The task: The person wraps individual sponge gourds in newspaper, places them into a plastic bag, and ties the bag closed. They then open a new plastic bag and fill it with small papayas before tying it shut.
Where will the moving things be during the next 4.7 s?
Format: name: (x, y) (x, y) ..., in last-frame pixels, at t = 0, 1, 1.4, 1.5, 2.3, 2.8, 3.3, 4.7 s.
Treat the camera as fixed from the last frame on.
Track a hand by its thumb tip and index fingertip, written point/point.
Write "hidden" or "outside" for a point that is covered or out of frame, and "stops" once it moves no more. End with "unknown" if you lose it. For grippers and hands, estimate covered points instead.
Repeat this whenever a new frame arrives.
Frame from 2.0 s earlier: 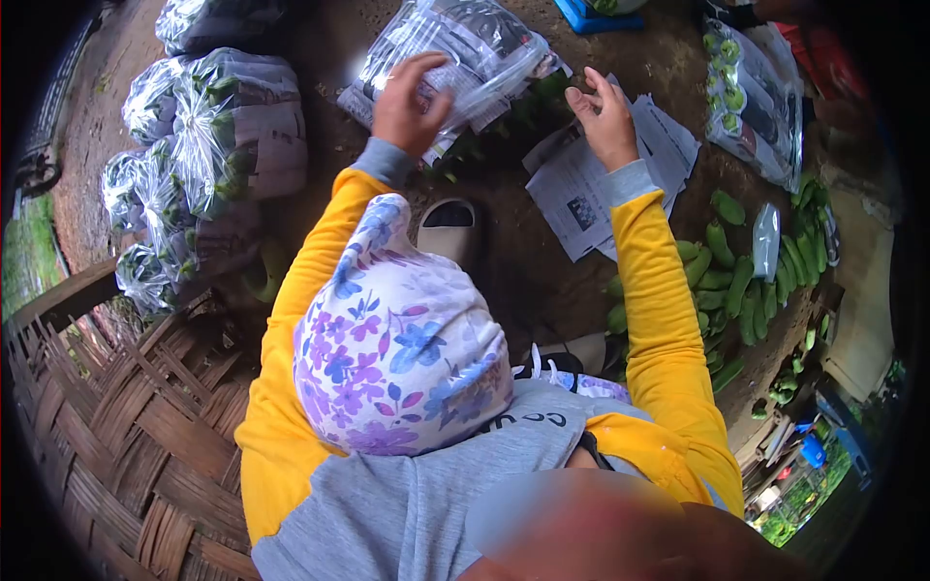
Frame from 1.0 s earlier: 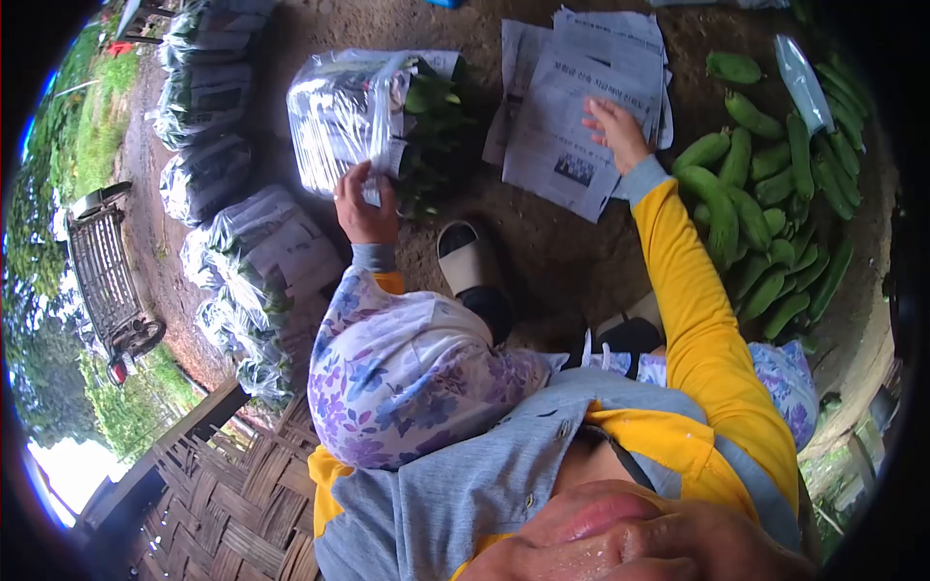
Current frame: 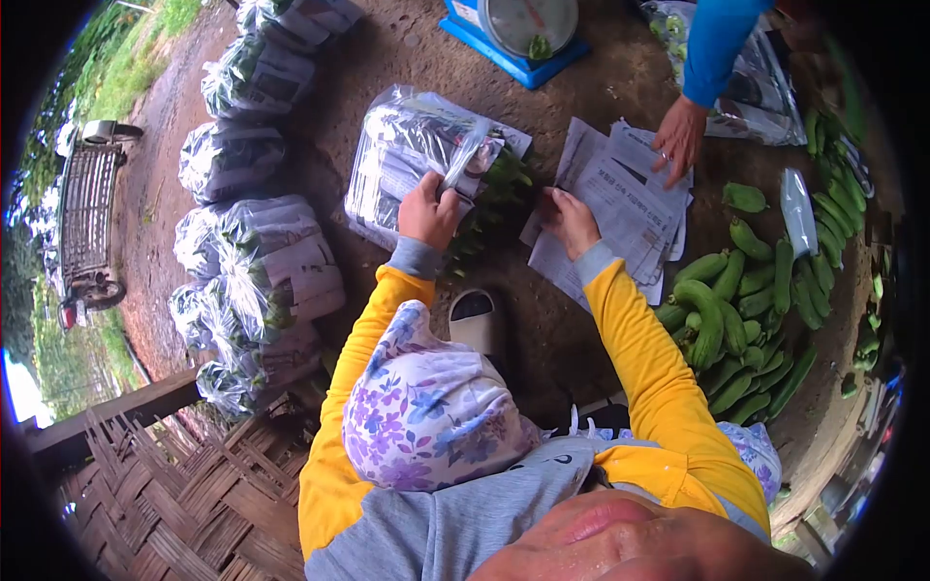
clear plastic bag of newspaper-wrapped gourds: (433, 174) (413, 186) (413, 209) (406, 196) outside outside outside outside
left hand: (448, 190)/(437, 190) (403, 217)/(397, 228) (405, 228)/(396, 238) (396, 229)/(387, 240) unknown
right hand: (554, 192)/(543, 191) (540, 219)/(509, 232) (508, 255)/(471, 258) (501, 255)/(463, 259) outside outside (667, 45)/(655, 47) (564, 55)/(536, 42)

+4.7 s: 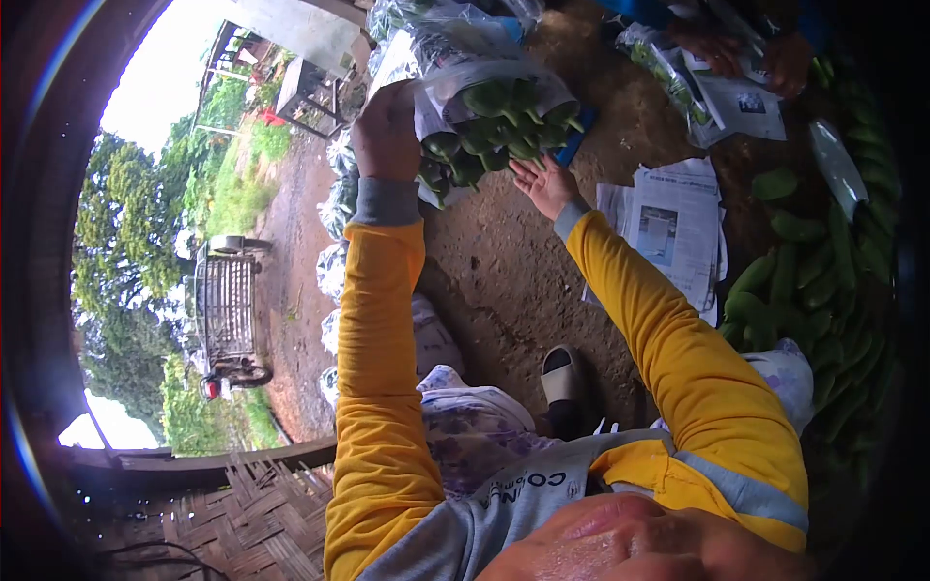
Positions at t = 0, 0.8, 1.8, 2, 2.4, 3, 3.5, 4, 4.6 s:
clear plastic bag of newspaper-wrapped gourds: (480, 105) (577, 344) (560, 347) (563, 349) (529, 380) (511, 377) (494, 382) (502, 380) (513, 374)
left hand: (403, 94)/(408, 87) (470, 346)/(487, 332) (494, 322)/(516, 318) (494, 325)/(516, 323) (469, 362)/(479, 374) (475, 377)/(489, 389) (464, 383)/(485, 387) (468, 387)/(486, 393) (461, 392)/(468, 400)
right hand: (546, 151)/(527, 147) (652, 280)/(625, 274) (592, 295)/(586, 294) (591, 299)/(586, 298) (561, 328)/(572, 323) (525, 315)/(526, 305) (477, 358)/(460, 338) (484, 364)/(479, 350) (530, 312)/(549, 283)

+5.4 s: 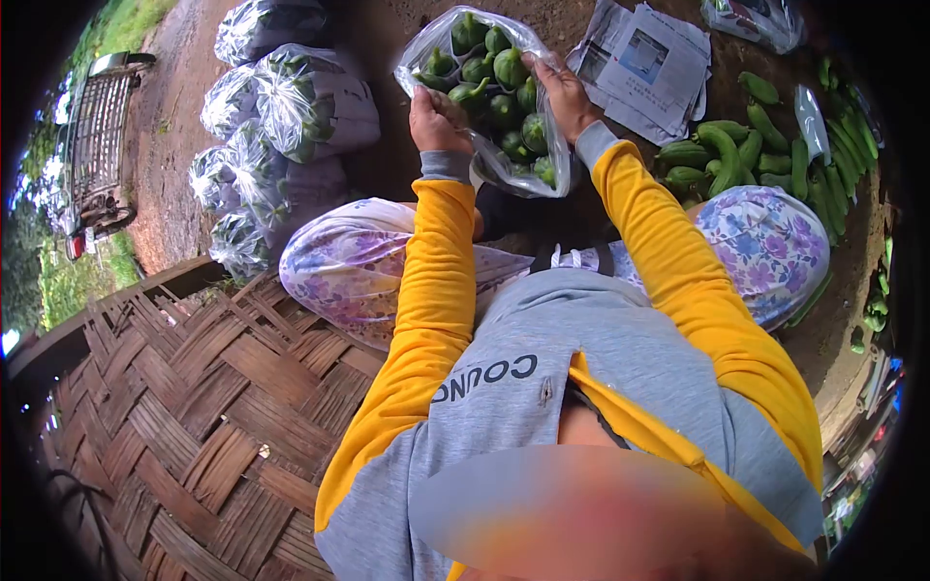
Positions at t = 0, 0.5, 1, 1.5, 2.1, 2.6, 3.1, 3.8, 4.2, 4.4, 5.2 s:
clear plastic bag of newspaper-wrapped gourds: (491, 102) (486, 103) (492, 96) (489, 99) (499, 100) (466, 104) (454, 109) (484, 106) (485, 103) (488, 102) (486, 112)
left hand: (417, 87)/(435, 107) (419, 92)/(435, 111) (435, 84)/(448, 102) (370, 90)/(390, 101) (404, 109)/(380, 101) (468, 70)/(469, 51) (507, 72)/(502, 65) (463, 52)/(473, 58) (491, 74)/(479, 60) (473, 69)/(480, 67) (458, 58)/(475, 49)
right hand: (534, 61)/(522, 58) (507, 77)/(521, 67) (502, 77)/(521, 47) (582, 10)/(587, 8) (629, 15)/(636, 10) (489, 54)/(478, 49) (464, 77)/outside (479, 43)/(487, 50) (485, 33)/(492, 40) (486, 40)/(494, 50) (474, 55)/(469, 41)

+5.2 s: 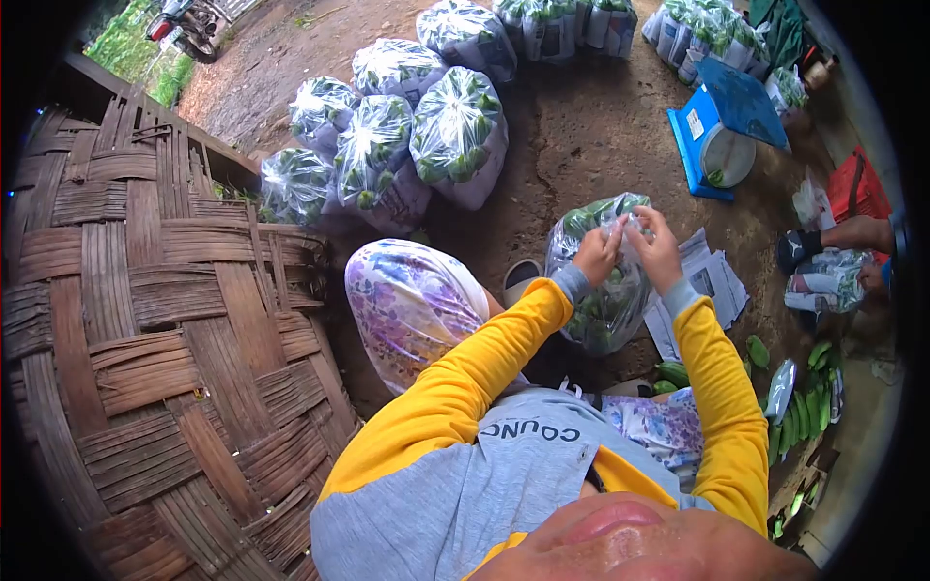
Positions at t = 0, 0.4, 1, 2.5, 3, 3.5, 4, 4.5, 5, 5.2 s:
clear plastic bag of newspaper-wrapped gourds: (603, 273) (608, 270) (624, 274) (614, 274) (593, 287) (594, 283) (609, 275) (604, 276) (611, 277) (613, 280)
left hand: (620, 226)/(628, 227) (617, 218)/(619, 240) (621, 249)/(618, 243) (641, 261)/(626, 273) (616, 297)/(599, 308) (594, 294)/(584, 312) (620, 209)/(613, 213) (607, 257)/(601, 246) (612, 236)/(616, 241) (616, 256)/(619, 252)
right hand: (629, 233)/(630, 219) (625, 261)/(631, 232) (631, 253)/(627, 261) (642, 195)/(635, 208) (632, 192)/(628, 197) (638, 183)/(630, 193) (608, 260)/(621, 252) (612, 253)/(611, 255) (634, 242)/(628, 247) (626, 246)/(627, 250)

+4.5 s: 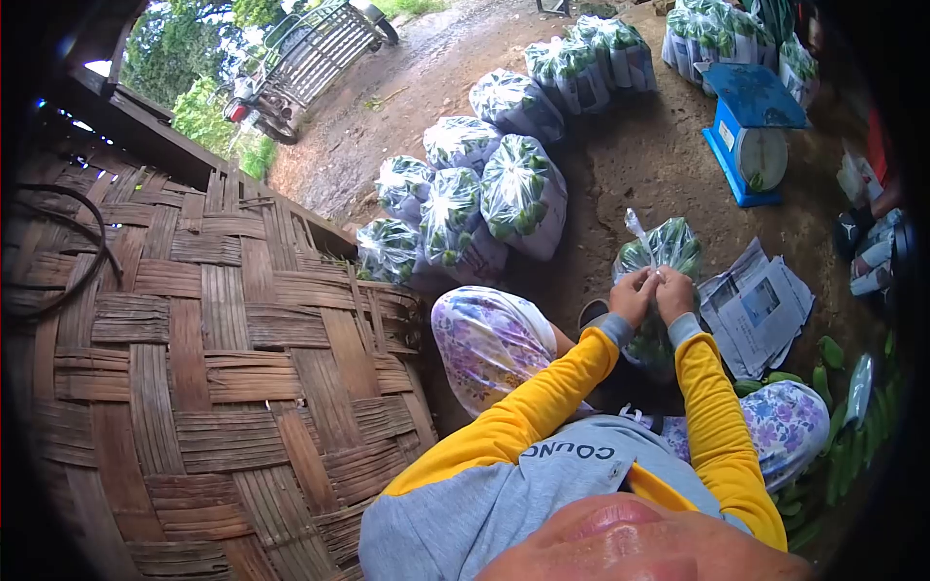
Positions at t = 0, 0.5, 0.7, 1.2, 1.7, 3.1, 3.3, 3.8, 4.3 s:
left hand: (652, 279)/(648, 270) (653, 259)/(659, 263) (659, 276)/(663, 273) (658, 273)/(656, 281) (654, 287)/(662, 284) (648, 285)/(650, 269) (649, 284)/(649, 270) (649, 281)/(647, 274) (650, 279)/(642, 274)
right hand: (657, 275)/(657, 277) (671, 260)/(668, 265) (661, 263)/(663, 267) (671, 273)/(677, 267) (670, 294)/(674, 305) (659, 273)/(663, 270) (658, 275)/(661, 270) stops

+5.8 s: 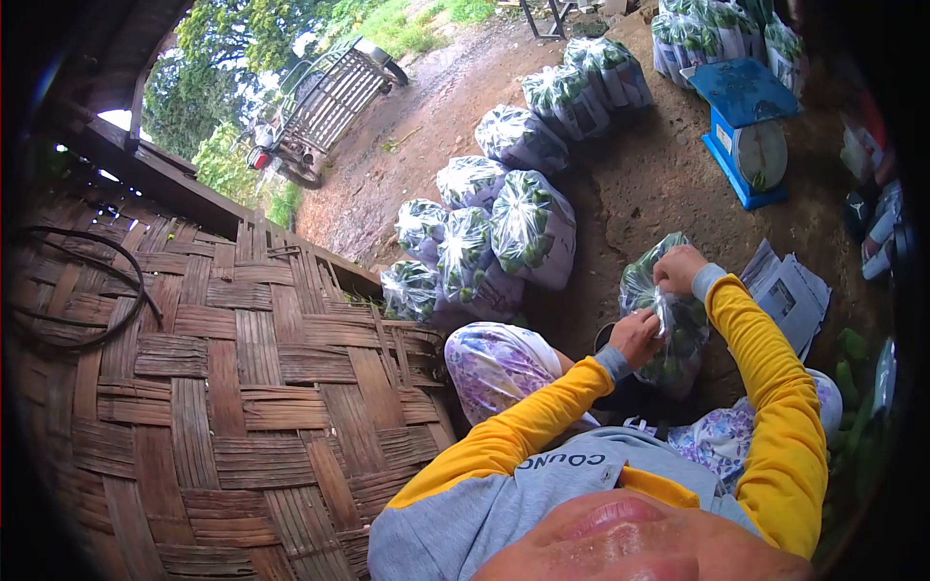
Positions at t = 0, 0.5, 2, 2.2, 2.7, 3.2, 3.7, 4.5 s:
clear plastic bag of newspaper-wrapped gourds: (664, 314) (664, 318) (664, 317) (662, 321) (645, 244) (572, 177) (599, 168) (677, 210)
left hand: (666, 335)/(655, 325) (671, 304)/(661, 289) (676, 306)/(654, 309) (675, 301)/(657, 310) (626, 189)/(624, 198) (548, 144)/(543, 148) (596, 180)/(584, 166) (689, 269)/(694, 258)
right hand: (665, 283)/(663, 280) (666, 256)/(670, 236) (706, 343)/(696, 362) (703, 348)/(690, 368) (709, 269)/(686, 284) (808, 241)/(809, 244) (805, 403)/(797, 394) (809, 426)/(801, 413)

